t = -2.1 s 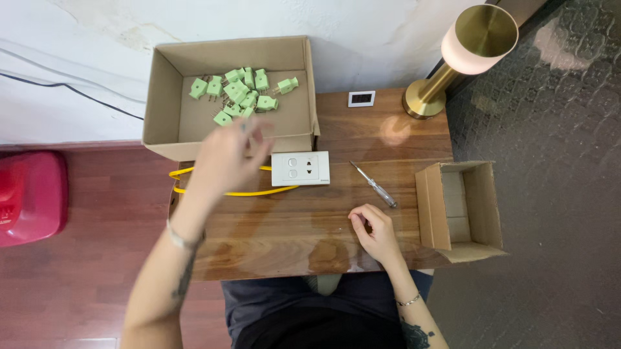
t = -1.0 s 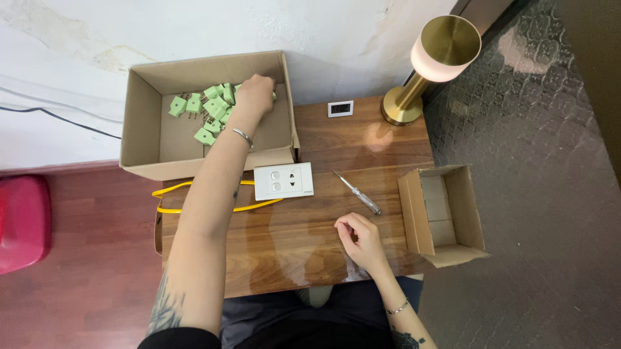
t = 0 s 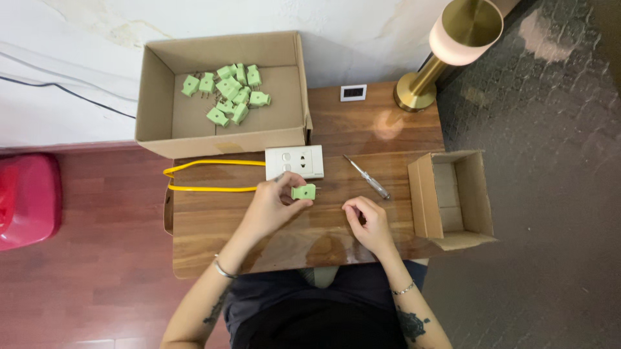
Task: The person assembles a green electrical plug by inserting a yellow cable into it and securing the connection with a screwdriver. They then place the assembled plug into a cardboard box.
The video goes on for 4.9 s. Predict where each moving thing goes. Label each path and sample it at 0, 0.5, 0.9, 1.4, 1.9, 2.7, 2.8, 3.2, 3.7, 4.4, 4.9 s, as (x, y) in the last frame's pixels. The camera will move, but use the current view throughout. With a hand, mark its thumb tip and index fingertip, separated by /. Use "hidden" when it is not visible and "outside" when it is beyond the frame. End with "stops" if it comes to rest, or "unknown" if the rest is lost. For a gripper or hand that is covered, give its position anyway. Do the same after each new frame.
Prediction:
green electrical plug: (304, 192) (323, 204) (322, 203) (325, 203) (323, 203) stops
clear-handled screwdriver: (368, 177) (368, 177) (368, 177) (366, 177) (367, 178) (378, 196) (377, 198) (367, 200) (348, 197) (338, 195) (332, 196)
left hand: (308, 205)/(300, 185) (326, 212)/(315, 200) stops
right hand: (344, 205)/(341, 209) (346, 204)/(342, 202) (349, 202)/(343, 199) (371, 191)/(374, 185) (365, 188)/(375, 186) (369, 193)/(378, 191) (366, 195)/(376, 193) (356, 196)/(366, 195) (335, 193)/(348, 191) (321, 193)/(331, 188) (317, 194)/(323, 189)

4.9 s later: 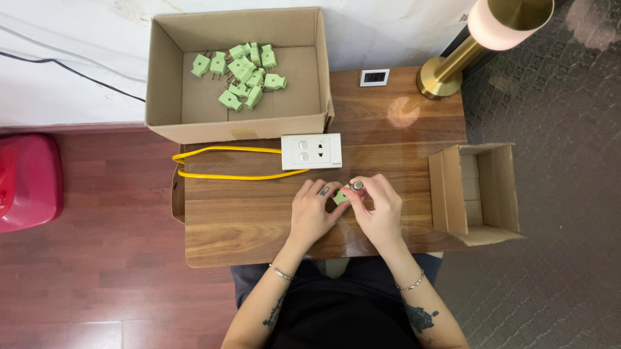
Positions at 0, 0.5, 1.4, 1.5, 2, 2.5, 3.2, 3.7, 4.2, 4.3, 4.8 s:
right hand: (341, 186)/(348, 181) (349, 189)/(346, 192) (350, 189)/(342, 189) (354, 188)/(342, 184) (341, 196)/(346, 188) (350, 189)/(342, 170) (356, 184)/(341, 172) (340, 199)/(346, 187) (342, 197)/(344, 170) (340, 199)/(346, 183) (351, 188)/(337, 181)

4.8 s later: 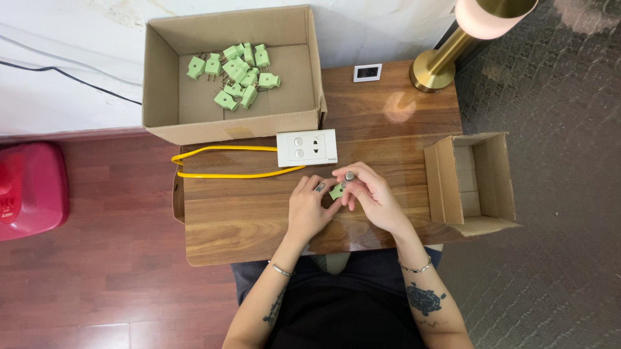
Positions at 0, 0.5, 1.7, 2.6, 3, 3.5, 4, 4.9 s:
right hand: (345, 181)/(332, 174) (338, 187)/(338, 181) (334, 196)/(341, 183) (340, 190)/(347, 181) (347, 181)/(333, 166) (338, 191)/(338, 182) (339, 189)/(342, 165) (337, 190)/(341, 169)

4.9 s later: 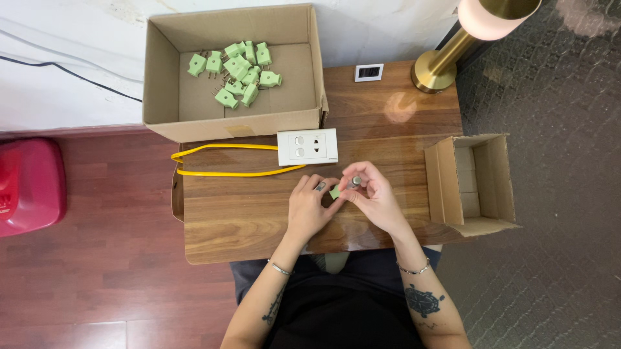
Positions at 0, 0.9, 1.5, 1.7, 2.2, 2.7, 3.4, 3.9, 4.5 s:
clear-handled screwdriver: (354, 181) (352, 185) (351, 180) (354, 184) (350, 179) (391, 163) (379, 151) stops
right hand: (338, 190)/(342, 169) (334, 195)/(341, 179) (338, 190)/(337, 166) (337, 188)/(345, 180) (341, 183)/(337, 171) (384, 162)/(389, 155) (378, 169)/(387, 165) (468, 142)/(464, 138) (490, 139)/(489, 135)

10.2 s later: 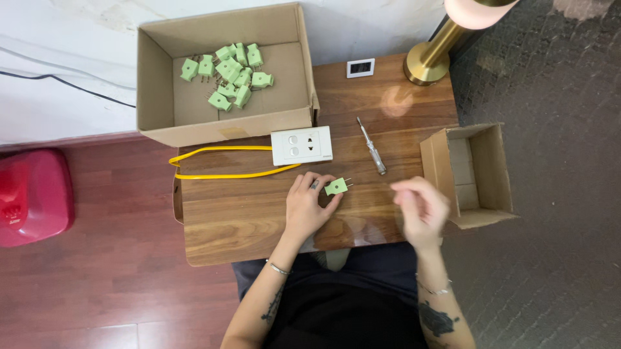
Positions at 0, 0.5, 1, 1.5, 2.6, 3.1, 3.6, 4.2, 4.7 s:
left hand: (336, 196)/(330, 180) (334, 196)/(329, 180) (333, 205)/(332, 188) stops
right hand: (399, 188)/(387, 188) (363, 180)/(355, 177) (357, 185)/(351, 179) (342, 200)/(341, 188) (342, 203)/(340, 187) (350, 180)/(351, 164) (352, 178)/(346, 169) stops

